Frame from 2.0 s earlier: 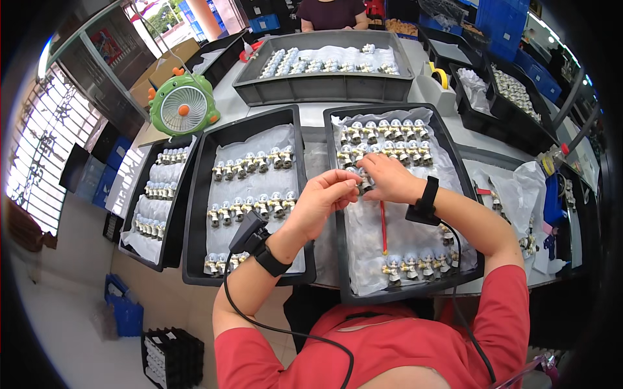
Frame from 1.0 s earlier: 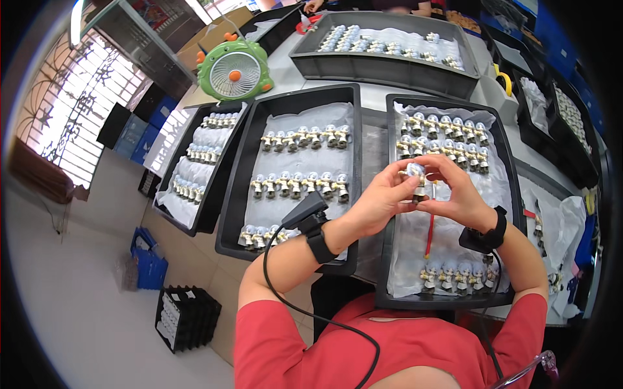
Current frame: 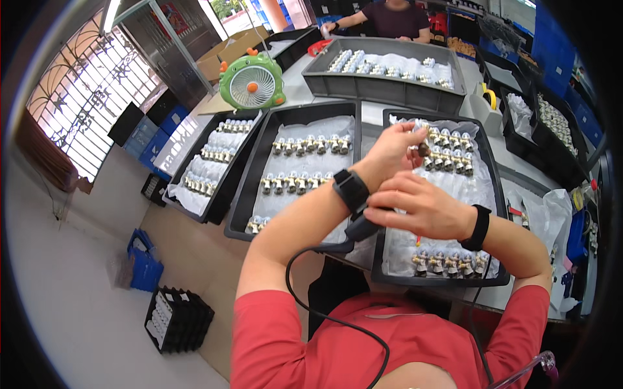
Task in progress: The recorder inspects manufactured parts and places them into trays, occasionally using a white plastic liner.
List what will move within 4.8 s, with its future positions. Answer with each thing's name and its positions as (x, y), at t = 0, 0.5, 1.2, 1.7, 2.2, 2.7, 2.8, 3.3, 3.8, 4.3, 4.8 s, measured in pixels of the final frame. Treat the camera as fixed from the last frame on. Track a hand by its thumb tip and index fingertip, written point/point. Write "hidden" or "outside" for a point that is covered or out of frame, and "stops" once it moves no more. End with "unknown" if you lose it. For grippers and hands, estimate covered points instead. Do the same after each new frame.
small white and gold figurine: (422, 138) (373, 130) (413, 182) (403, 183) (412, 186) stops
left hand: (425, 128)/(422, 127) (380, 127)/(368, 116) (411, 189)/(411, 167) (401, 190)/(399, 170) (404, 184)/(407, 172) (404, 186)/(407, 177) stops
right hand: (393, 220)/(374, 213) (380, 253)/(359, 239) (416, 210)/(415, 155) (406, 207)/(405, 164) (414, 206)/(411, 163) (413, 212)/(410, 167) stops

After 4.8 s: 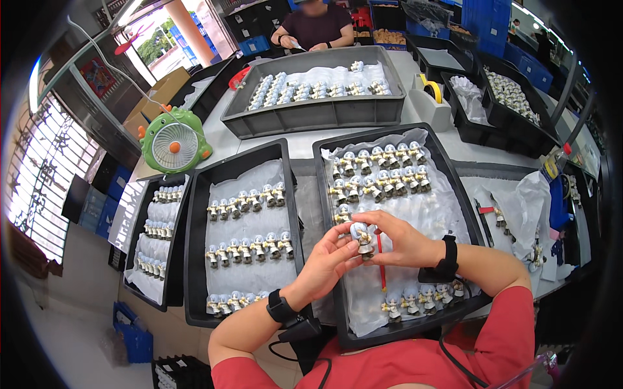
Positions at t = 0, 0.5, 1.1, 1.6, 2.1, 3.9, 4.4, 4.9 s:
right hand: (370, 262)/(356, 219) (370, 260)/(356, 219) (371, 261)/(355, 218) (369, 261)/(355, 218) (373, 255)/(359, 215) (367, 257)/(358, 218) (366, 261)/(358, 221) (366, 267)/(367, 202)

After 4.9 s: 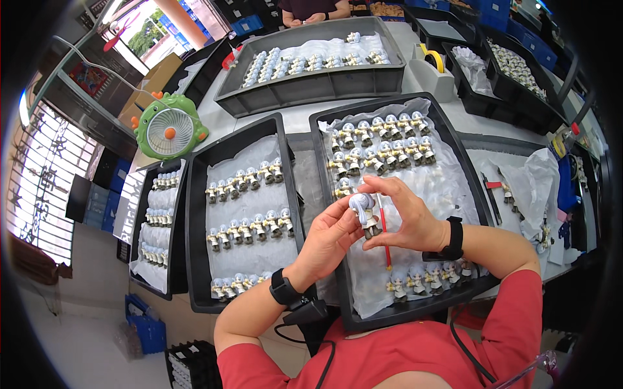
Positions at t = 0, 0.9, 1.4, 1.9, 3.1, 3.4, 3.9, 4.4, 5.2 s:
small white and gold figurine: (366, 214) (354, 202) (356, 203) (354, 211) (366, 241) (354, 234) (370, 291) (373, 291) (388, 290)
left hand: (349, 209)/(361, 193) (341, 203)/(346, 189) (349, 202)/(349, 190) (352, 205)/(350, 199) (362, 234)/(360, 220) (353, 225)/(354, 214) (372, 297)/(374, 280) (377, 296)/(376, 279) (385, 296)/(383, 277)
right hand: (369, 246)/(368, 176) (373, 228)/(382, 206) (379, 221)/(381, 202) (378, 218)/(377, 204) (409, 203)/(408, 187) (534, 167)/(537, 150) (506, 187)/(507, 169) (483, 93)/(485, 96) (469, 83)/(475, 79)

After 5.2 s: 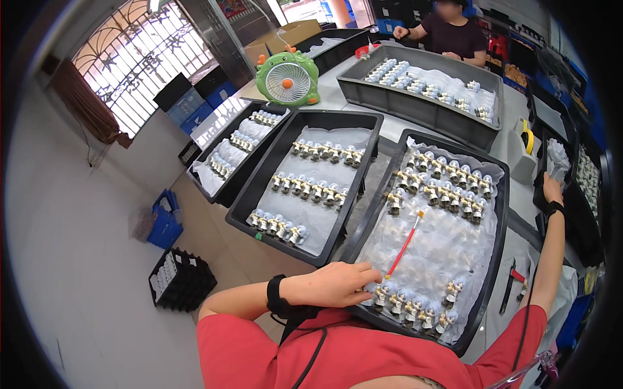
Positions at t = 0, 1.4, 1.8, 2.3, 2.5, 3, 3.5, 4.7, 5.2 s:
small white and gold figurine: (371, 288) hidden hidden hidden hidden hidden (351, 282) stops
large white plastic liner: hidden (564, 142) (564, 142) (558, 148) (566, 141) (490, 196) (374, 171) (293, 252) (211, 239)
bunch of white plastic liners: (557, 159) (533, 160) (525, 163) stops
left hand: (366, 296)/(375, 281) (353, 295)/(364, 282) (352, 293)/(365, 282) (354, 290)/(366, 277) (352, 293)/(365, 278) (424, 202)/(430, 195) (348, 140)/(363, 147) (247, 219)/(252, 209) (320, 290)/(327, 247)
right hand: (539, 174)/(546, 174) (502, 187)/(502, 180) (524, 181)/(529, 165) (552, 165)/(551, 163) (569, 145)/(568, 140) (418, 258)/(419, 244) (465, 180)/(467, 159) (416, 229)/(411, 212) (316, 301)/(291, 298)

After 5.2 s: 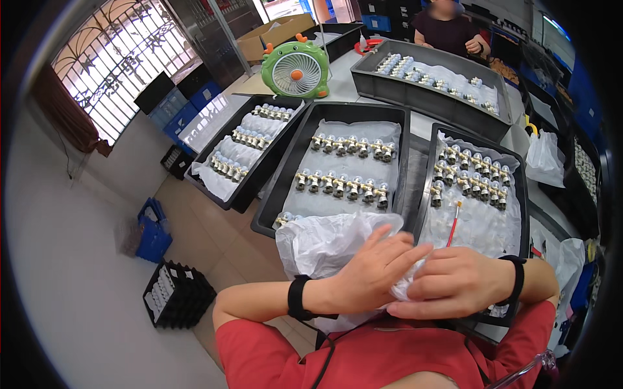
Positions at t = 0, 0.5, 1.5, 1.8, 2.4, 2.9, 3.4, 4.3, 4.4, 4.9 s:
large white plastic liner: (336, 248) (390, 236) (364, 190) (333, 188) (348, 197) (329, 191) (316, 196) (276, 214) (267, 217) (263, 225)
left hand: (406, 288)/(419, 241) (400, 137)/(400, 144) (305, 93)/(312, 94) (261, 94)/(262, 95) (272, 140)/(272, 139) (260, 136)/(258, 135) (309, 126)/(277, 100) (263, 107)/(211, 93) (259, 103)/(205, 91) (261, 104)/(194, 92)
right hand: (424, 298)/(405, 301) (403, 166)/(412, 120) (433, 132)/(425, 127) (424, 99)/(421, 97) (418, 117)/(423, 109) (421, 123)/(425, 118) (378, 122)/(383, 118) (306, 228)/(290, 236) (299, 240)/(280, 247) (311, 210)/(281, 237)

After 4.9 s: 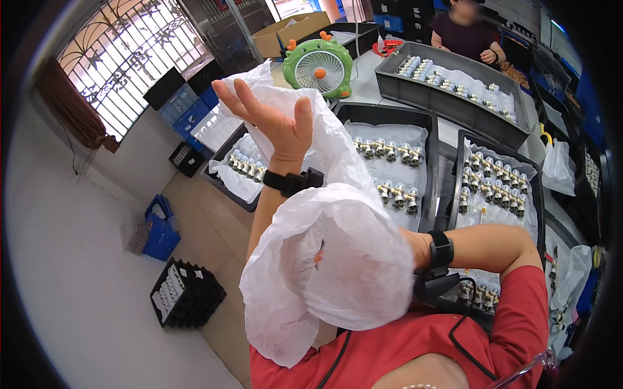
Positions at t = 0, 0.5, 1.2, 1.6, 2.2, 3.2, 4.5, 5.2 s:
small white and gold figurine: (464, 200) (464, 200) (464, 200) (464, 200) (464, 200) (464, 200) (464, 200) (463, 149)
large white plastic liner: (321, 233) (318, 214) (367, 212) (368, 206) (377, 212) (378, 215) (373, 206) (378, 212)
left hand: (311, 101)/(236, 82) (315, 118)/(242, 89) (353, 181)/(348, 133) (360, 151)/(331, 137) (349, 132)/(345, 129) (381, 144)/(374, 136) (378, 143)/(376, 136) (366, 141)/(360, 129)
right hand: (361, 216)/(326, 243) (393, 224)/(368, 222) (414, 113)/(413, 114) (402, 141)/(417, 134) (414, 145)/(416, 124) (405, 140)/(412, 127) (476, 196)/(477, 183) (466, 172)/(464, 148)

